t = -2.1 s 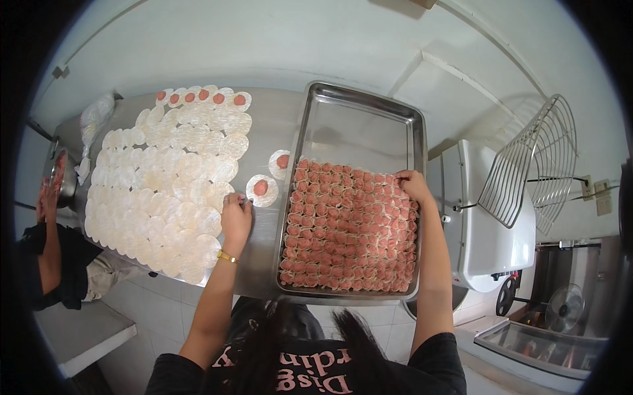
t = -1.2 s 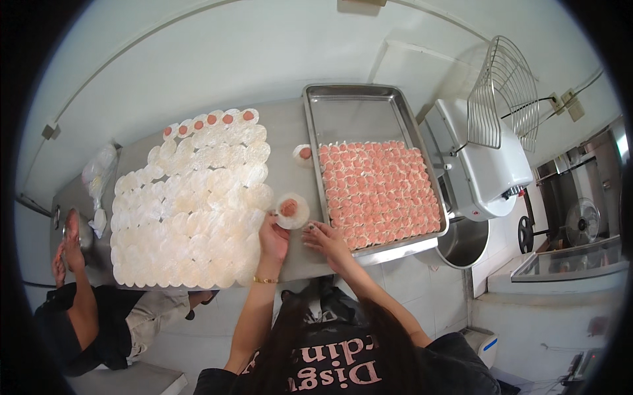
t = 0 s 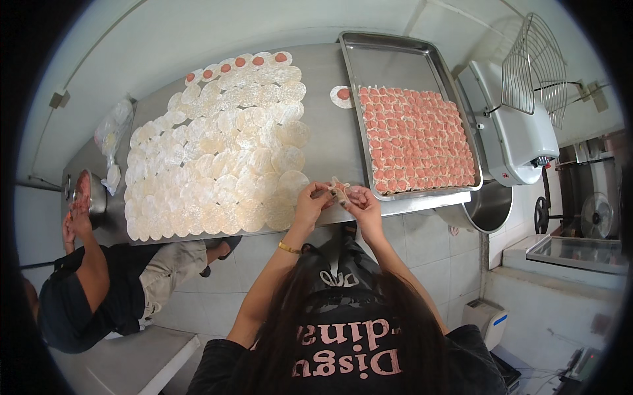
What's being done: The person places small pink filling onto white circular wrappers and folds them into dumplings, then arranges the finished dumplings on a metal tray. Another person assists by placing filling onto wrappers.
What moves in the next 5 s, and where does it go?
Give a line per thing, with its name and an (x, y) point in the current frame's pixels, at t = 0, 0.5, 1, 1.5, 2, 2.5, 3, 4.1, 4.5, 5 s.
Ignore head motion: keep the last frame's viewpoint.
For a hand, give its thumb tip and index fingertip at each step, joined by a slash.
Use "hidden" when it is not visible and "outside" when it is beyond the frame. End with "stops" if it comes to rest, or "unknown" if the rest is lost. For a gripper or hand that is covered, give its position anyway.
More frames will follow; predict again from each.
white dumpling wrapper with pink filling: (339, 192) (340, 198) (345, 204) (347, 201) (346, 200) (348, 201) (348, 200) (348, 195) (344, 197) (450, 97)
left hand: (331, 191)/(329, 189) (331, 204)/(328, 198) (343, 209)/(337, 200) (348, 206)/(337, 201) (344, 208)/(336, 198) (346, 208)/(337, 200) (344, 209)/(340, 196) (342, 201)/(339, 193) (328, 173)/(326, 169) (321, 116)/(311, 112)
right hand: (348, 201)/(348, 192) (345, 207)/(345, 191) (356, 208)/(350, 194) (356, 205)/(351, 195) (352, 202)/(347, 193) (356, 205)/(349, 192) (357, 205)/(352, 188) (355, 203)/(351, 183) (349, 203)/(344, 190) (451, 100)/(451, 88)

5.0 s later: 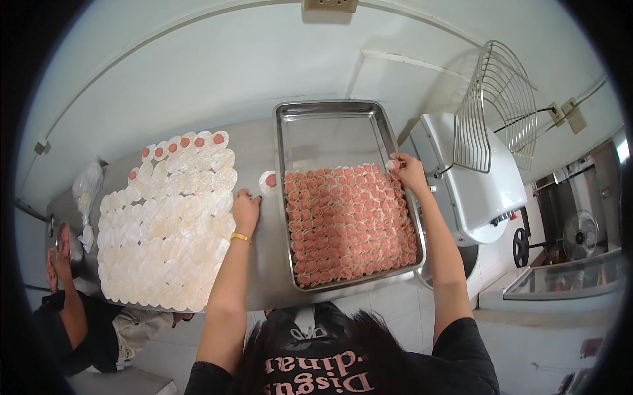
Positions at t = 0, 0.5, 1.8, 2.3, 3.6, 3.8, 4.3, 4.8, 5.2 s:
white dumpling wrapper with pink filling: (394, 165) (381, 160) (385, 165) (385, 166) (385, 164) (384, 162) (369, 180) stops
white dumpling wrapper with pink filling: (270, 182) (270, 182) (270, 182) (270, 182) (253, 208) (255, 224) (260, 252) (250, 279) (265, 285)
left hand: (258, 198)/(249, 194) (256, 196)/(245, 197) (259, 197)/(246, 197) (254, 195)/(242, 194) (241, 206)/(244, 205) (242, 224)/(246, 219) (248, 252)/(259, 244) (244, 277)/(248, 267) (261, 285)/(262, 276)
right hand: (392, 170)/(393, 155) (380, 166)/(378, 161) (388, 172)/(382, 168) (377, 170)/(373, 169) (390, 165)/(382, 165) (389, 162)/(383, 163) (368, 154)/(363, 150) (273, 274)/(271, 272) (282, 286)/(280, 276)

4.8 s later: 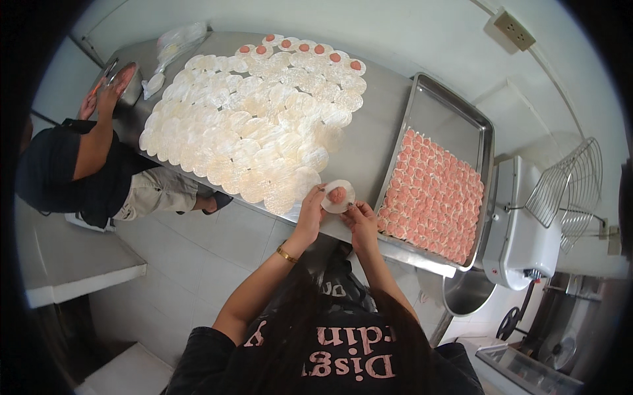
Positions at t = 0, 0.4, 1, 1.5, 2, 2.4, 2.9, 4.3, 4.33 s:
white dumpling wrapper with pink filling: (337, 196) (339, 211) (342, 213) (341, 219) (339, 221) (340, 219) (341, 219) (346, 221) (346, 221)
left hand: (323, 192)/(331, 186) (328, 211)/(333, 203) (333, 216)/(333, 208) (330, 222)/(331, 216) (333, 226)/(335, 215) (335, 228)/(331, 216) (336, 226)/(334, 215) (341, 226)/(339, 214) (341, 225)/(339, 214)
right hand: (349, 206)/(348, 202) (344, 222)/(347, 212) (345, 225)/(348, 216) (344, 229)/(348, 213) (345, 230)/(345, 215) (346, 226)/(344, 215) (347, 227)/(345, 214) (350, 227)/(355, 213) (350, 228)/(354, 214)

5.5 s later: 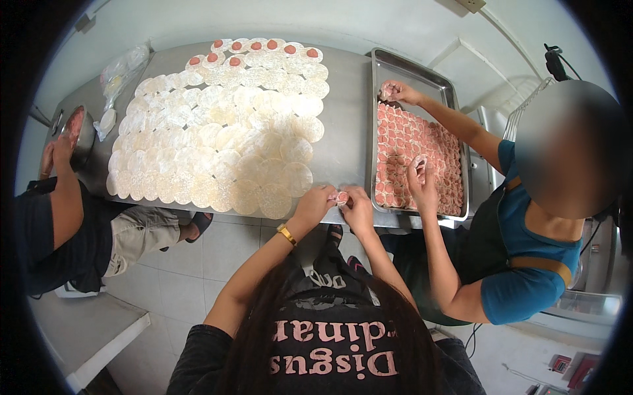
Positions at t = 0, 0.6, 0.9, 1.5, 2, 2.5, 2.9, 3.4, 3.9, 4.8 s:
white dumpling wrapper with pink filling: (342, 197) (337, 196) (338, 196) (346, 197) (345, 197) (386, 146) (397, 91) (398, 94) (392, 95) (389, 101)
left hand: (336, 202)/(331, 195) (273, 199)/(272, 191) (258, 197)/(258, 190) (325, 200)/(323, 191) (329, 200)/(326, 189) (327, 202)/(324, 192) (321, 197)/(323, 188) (373, 103)/(383, 105) (370, 103)/(372, 107) (312, 93)/(319, 90)
right hand: (345, 203)/(343, 189) (341, 201)/(335, 188) (341, 200)/(334, 188) (347, 202)/(342, 187) (348, 204)/(343, 188) (379, 153)/(382, 143) (387, 101)/(389, 94) (384, 102)/(384, 97) (379, 105)/(378, 102) (384, 110)/(379, 108)

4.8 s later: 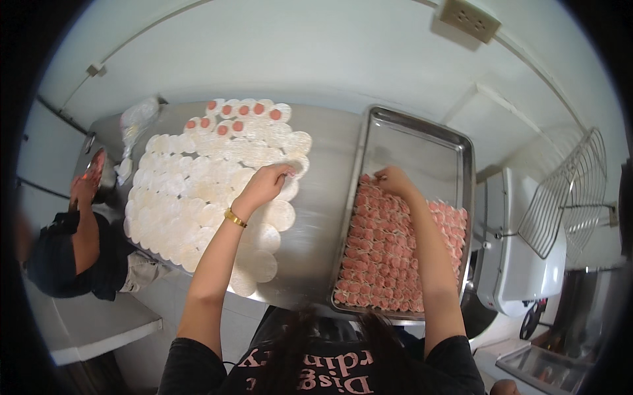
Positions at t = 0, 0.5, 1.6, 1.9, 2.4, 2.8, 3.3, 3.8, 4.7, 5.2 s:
white dumpling wrapper with pink filling: (191, 124) (191, 124) (265, 182) (318, 210) stops
white dumpling wrapper with pink filling: (212, 105) (212, 105) (212, 105) (212, 105) (212, 105) (224, 107) (234, 99) (334, 187) stops
white dumpling wrapper with pink filling: (226, 110) (226, 110) (226, 110) (226, 110) (226, 110) (226, 110) (226, 110) (226, 110) (220, 101) (226, 174)
white dumpling wrapper with pink filling: (276, 115) (276, 115) (276, 115) (276, 115) (276, 115) (276, 115) (276, 115) (276, 115) (295, 117) (312, 187)
left hand: (283, 175)/(293, 171) (192, 139)/(192, 138) (260, 169)/(278, 167) (305, 200)/(308, 195) (210, 114)/(213, 113) (218, 111)/(216, 113) (230, 97)/(242, 96) (257, 105)/(258, 103) (219, 97)/(226, 98) (224, 168)/(233, 171)
right hand: (380, 182)/(376, 178) (407, 182)/(405, 172) (353, 264)/(351, 244) (372, 284)/(374, 268) (363, 280)/(364, 268) (355, 287)/(354, 271) (324, 248)/(323, 234) (331, 249)/(328, 236) (310, 115)/(312, 116) (336, 192)/(332, 185)

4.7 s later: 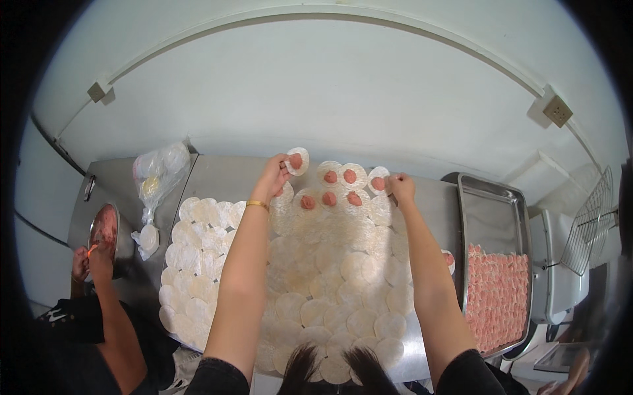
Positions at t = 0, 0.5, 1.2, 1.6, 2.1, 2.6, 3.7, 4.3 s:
white dumpling wrapper with pink filling: (296, 161) (351, 267) (406, 357) (397, 357) (408, 359) (409, 356) (416, 358) (419, 358)
white dumpling wrapper with pink filling: (379, 183) (437, 269) (426, 320) stops
left hand: (287, 155)/(293, 156) (338, 257)/(352, 261) (403, 352)/(403, 347) (387, 359)/(392, 350) (399, 362)/(396, 359) (401, 364)/(398, 359) (413, 364)/(409, 355) (414, 364)/(412, 353)
right hand: (391, 180)/(391, 180) (451, 267)/(444, 260) (418, 360)/(421, 352) (407, 363)/(408, 352) (415, 363)/(415, 356) (411, 365)/(414, 353) (423, 362)/(424, 354) (424, 362)/(426, 353)

